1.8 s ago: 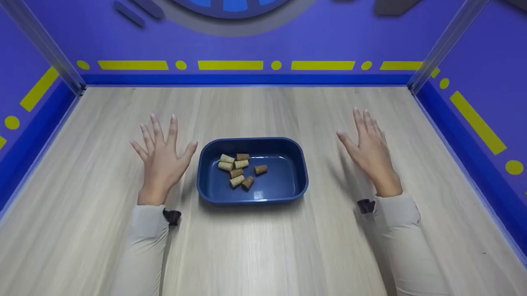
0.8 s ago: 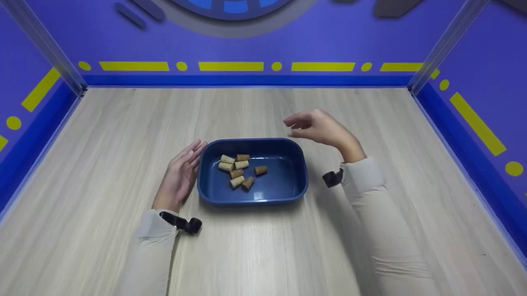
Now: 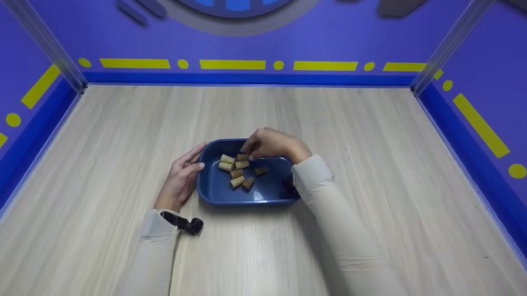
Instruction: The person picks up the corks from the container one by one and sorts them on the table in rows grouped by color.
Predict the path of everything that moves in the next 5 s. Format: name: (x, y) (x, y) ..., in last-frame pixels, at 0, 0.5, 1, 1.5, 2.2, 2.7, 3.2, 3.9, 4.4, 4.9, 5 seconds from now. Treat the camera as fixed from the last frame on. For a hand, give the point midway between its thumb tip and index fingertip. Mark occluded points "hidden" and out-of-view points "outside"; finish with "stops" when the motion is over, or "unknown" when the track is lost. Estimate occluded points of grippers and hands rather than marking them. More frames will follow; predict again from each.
light beige cork: (242, 164) (242, 164) (237, 166) (238, 166) (242, 161) (251, 151) (272, 144) (299, 137) (310, 144) (316, 150) (316, 151)
right hand: (250, 159) (243, 168) (241, 168) (240, 168) (242, 162) (255, 154) (274, 147) (302, 140) (314, 146) (319, 152) (319, 153)

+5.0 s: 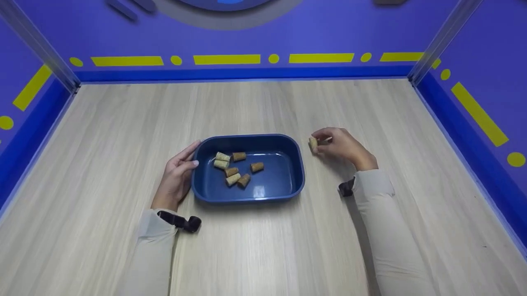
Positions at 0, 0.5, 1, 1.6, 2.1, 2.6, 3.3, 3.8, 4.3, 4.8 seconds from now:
right hand: (317, 147) (317, 149) (317, 148) (303, 131) (273, 141) (246, 164) (233, 182) (233, 186) stops

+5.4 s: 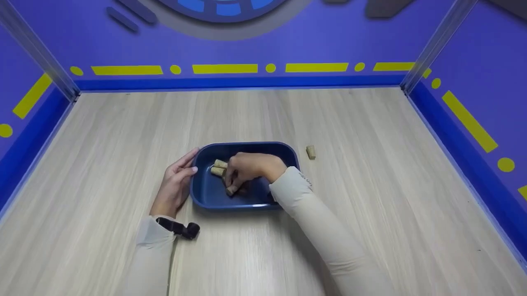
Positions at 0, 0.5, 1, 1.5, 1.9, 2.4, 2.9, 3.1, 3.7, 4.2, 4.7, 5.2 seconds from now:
light beige cork: (232, 189) (236, 176) (248, 160) (266, 146) (286, 141) (308, 144) (319, 148) stops
right hand: (234, 194) (236, 180) (247, 163) (269, 150) (287, 145) (310, 146) (322, 151) (322, 152) (322, 155) (323, 151) (314, 138) (290, 133)

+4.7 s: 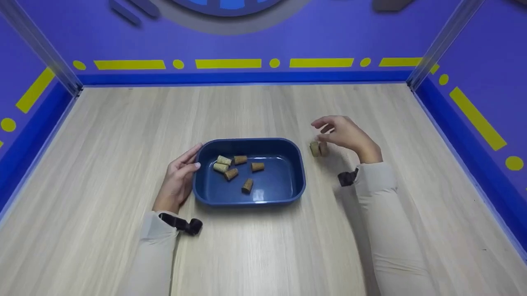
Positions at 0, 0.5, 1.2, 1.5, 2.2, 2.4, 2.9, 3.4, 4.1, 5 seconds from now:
light beige cork: (221, 167) (221, 167) (221, 167) (221, 167) (221, 167) (221, 167) (221, 167) (220, 169) (223, 170) (238, 151)
right hand: (318, 135) (294, 130) (257, 139) (245, 147) (225, 161) (224, 164) (223, 169) (229, 173) (226, 169) (241, 157)

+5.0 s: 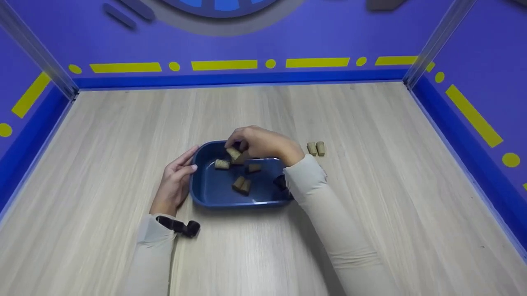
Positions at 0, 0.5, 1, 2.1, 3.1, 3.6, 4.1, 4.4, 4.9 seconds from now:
light beige cork: (234, 152) (252, 144) (274, 135) (318, 140) (330, 148) stops
right hand: (237, 158) (257, 147) (278, 138) (322, 142) (335, 151) (333, 151) (332, 150) (332, 146) (323, 136)

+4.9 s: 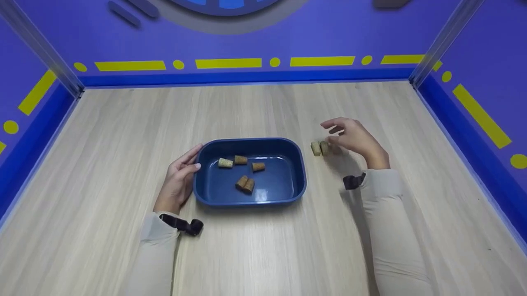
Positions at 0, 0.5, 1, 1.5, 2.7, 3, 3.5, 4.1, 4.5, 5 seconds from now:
right hand: (328, 136) (300, 129) (267, 134) (244, 145) (227, 164) (228, 166) (232, 167) (234, 169) (231, 167) (236, 159)

